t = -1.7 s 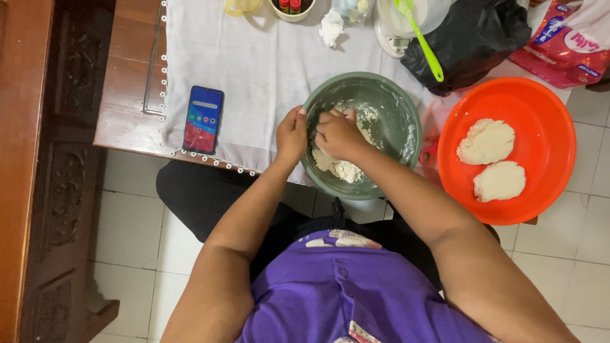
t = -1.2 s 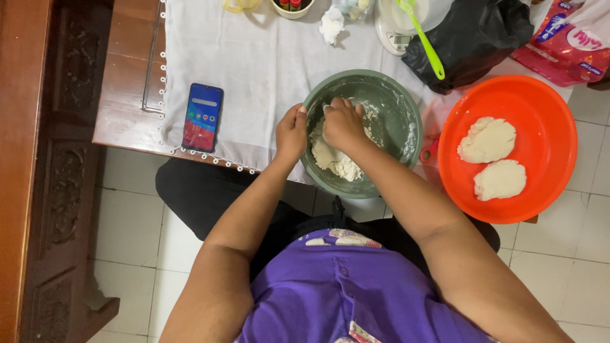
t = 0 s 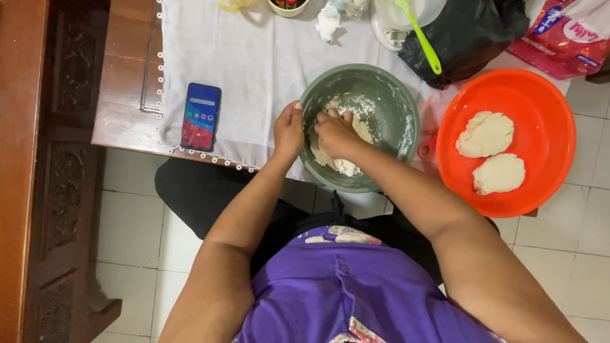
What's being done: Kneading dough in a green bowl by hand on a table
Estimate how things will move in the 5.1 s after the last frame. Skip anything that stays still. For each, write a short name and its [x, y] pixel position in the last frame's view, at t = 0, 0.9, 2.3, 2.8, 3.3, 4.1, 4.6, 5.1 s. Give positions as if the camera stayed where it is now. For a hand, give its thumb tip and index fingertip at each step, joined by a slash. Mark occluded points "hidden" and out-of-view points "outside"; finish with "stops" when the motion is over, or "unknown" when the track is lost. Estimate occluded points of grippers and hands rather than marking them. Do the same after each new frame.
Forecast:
green plastic bowl: [357, 128] [352, 131] [349, 130] [353, 122] [351, 127] [336, 118] stops
lump of white dough: [340, 145] [332, 142] [332, 146] [335, 142] [333, 136] [322, 137] [329, 144] [327, 140]
left hand: [296, 106]/[302, 101] [308, 84]/[308, 83] [293, 115]/[291, 110] [301, 99]/[302, 98] [299, 122]/[296, 118] [280, 101]/[289, 83] [289, 96]/[295, 86] [288, 117]/[283, 103]
right hand: [322, 135]/[321, 139] [340, 125]/[348, 124] [301, 136]/[308, 132] [307, 156]/[309, 151] [300, 152]/[311, 152] [312, 133]/[320, 133] [304, 156]/[309, 157] [310, 127]/[320, 125]

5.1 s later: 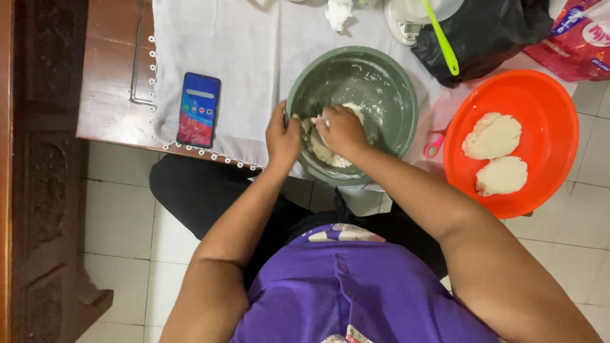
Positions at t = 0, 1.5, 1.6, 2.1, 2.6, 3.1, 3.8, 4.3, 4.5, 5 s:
green plastic bowl: [352, 115] [360, 109] [361, 107] [360, 112] [361, 109] stops
lump of white dough: [334, 136] [338, 150] [339, 147] [338, 130] [335, 129] [335, 129] [344, 142] [339, 131] [334, 122] [340, 131]
left hand: [297, 114]/[291, 98] [311, 86]/[310, 72] [313, 85]/[310, 72] [308, 107]/[295, 92] [307, 88]/[305, 74] [308, 92]/[305, 78] [307, 89]/[307, 75] [308, 99]/[303, 89] [302, 102]/[301, 97] [305, 101]/[303, 97]
right hand: [316, 123]/[327, 120] [321, 156]/[330, 155] [320, 153]/[330, 153] [311, 145]/[321, 142] [325, 117]/[320, 117] [301, 121]/[301, 119] [324, 155]/[334, 152] [314, 147]/[317, 142] [316, 115]/[324, 110] [315, 149]/[319, 142]

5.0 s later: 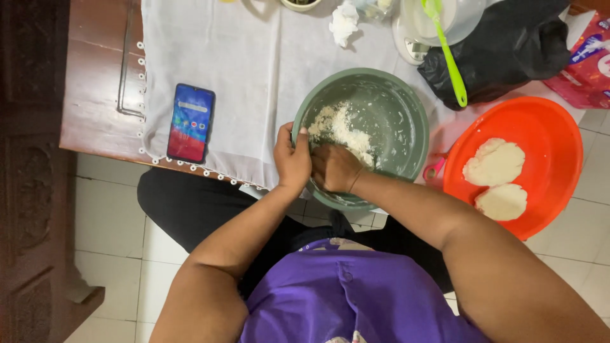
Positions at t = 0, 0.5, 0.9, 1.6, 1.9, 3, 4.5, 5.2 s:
green plastic bowl: [360, 139] [363, 146] [361, 137] [350, 132] [349, 133] [356, 130] [358, 136] [356, 136]
lump of white dough: [338, 157] [339, 152] [343, 142] [335, 152] [331, 151] [328, 153] [327, 159] [328, 153]
left hand: [303, 131]/[302, 126] [305, 140]/[299, 127] [297, 138]/[296, 122] [303, 101]/[301, 92] [299, 111]/[283, 92] [304, 113]/[298, 100] [302, 116]/[300, 105] [301, 117]/[300, 108]
right hand: [312, 174]/[317, 167] [311, 146]/[316, 147] [339, 122]/[337, 124] [302, 164]/[312, 165] [298, 161]/[305, 158] [297, 140]/[300, 135] [327, 142]/[330, 136] [299, 148]/[299, 145]

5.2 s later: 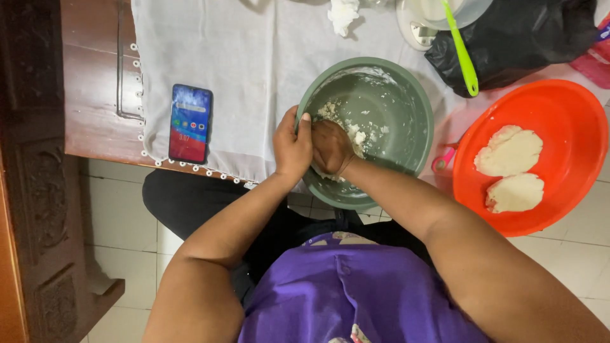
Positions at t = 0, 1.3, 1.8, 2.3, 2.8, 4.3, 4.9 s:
lump of white dough: [336, 150] [342, 154] [384, 120] stops
right hand: [306, 146]/[307, 142] [326, 146]/[332, 144] [356, 141]/[363, 144] [359, 162]/[364, 154] [356, 154]/[357, 148] [365, 174]/[364, 170] [358, 162]/[360, 168]

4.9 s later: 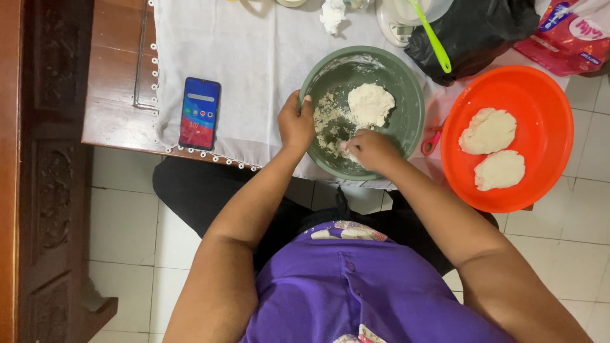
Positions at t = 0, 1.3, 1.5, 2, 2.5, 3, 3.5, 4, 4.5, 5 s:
right hand: [350, 143]/[353, 150] [340, 150]/[343, 154] [350, 135]/[348, 145] [345, 138]/[344, 113] [351, 145]/[361, 129] [367, 143]/[370, 141] [358, 137]/[364, 141] [362, 143]/[355, 140] [363, 151]/[365, 156] [361, 107]/[365, 81]

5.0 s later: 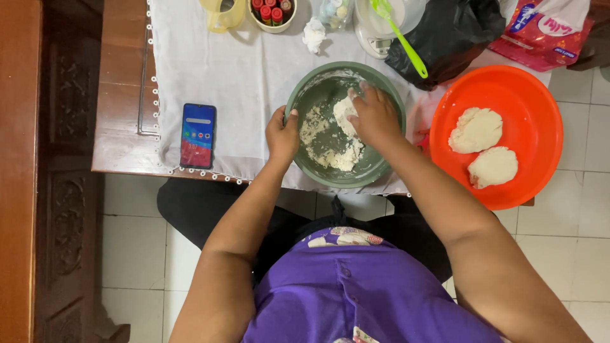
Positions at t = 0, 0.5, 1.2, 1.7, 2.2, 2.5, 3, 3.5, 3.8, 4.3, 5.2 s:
green plastic bowl: [346, 125] [343, 126] [343, 127] [338, 123] [339, 120] [340, 125] [341, 107] [334, 124] [337, 121] [340, 121] [341, 127]
lump of white dough: [350, 115] [338, 151] [323, 151] [325, 144] [325, 150] [319, 146] [319, 132] [318, 160] [318, 156] [323, 153] [318, 159]
left hand: [294, 112]/[293, 106] [293, 113]/[292, 108] [295, 115]/[295, 110] [288, 115]/[285, 111] [290, 116]/[288, 111] [294, 120]/[288, 116] [293, 124]/[290, 108] [286, 106]/[286, 96] [291, 98]/[291, 94] [287, 120]/[281, 110] [294, 112]/[292, 102]
right hand: [350, 118]/[351, 93] [335, 159]/[331, 132] [301, 159]/[304, 157] [310, 134]/[321, 126] [299, 156]/[305, 153] [295, 153]/[309, 153] [305, 108]/[316, 115] [293, 154]/[296, 148] [292, 147]/[299, 149] [314, 131]/[319, 133] [293, 141]/[295, 141]

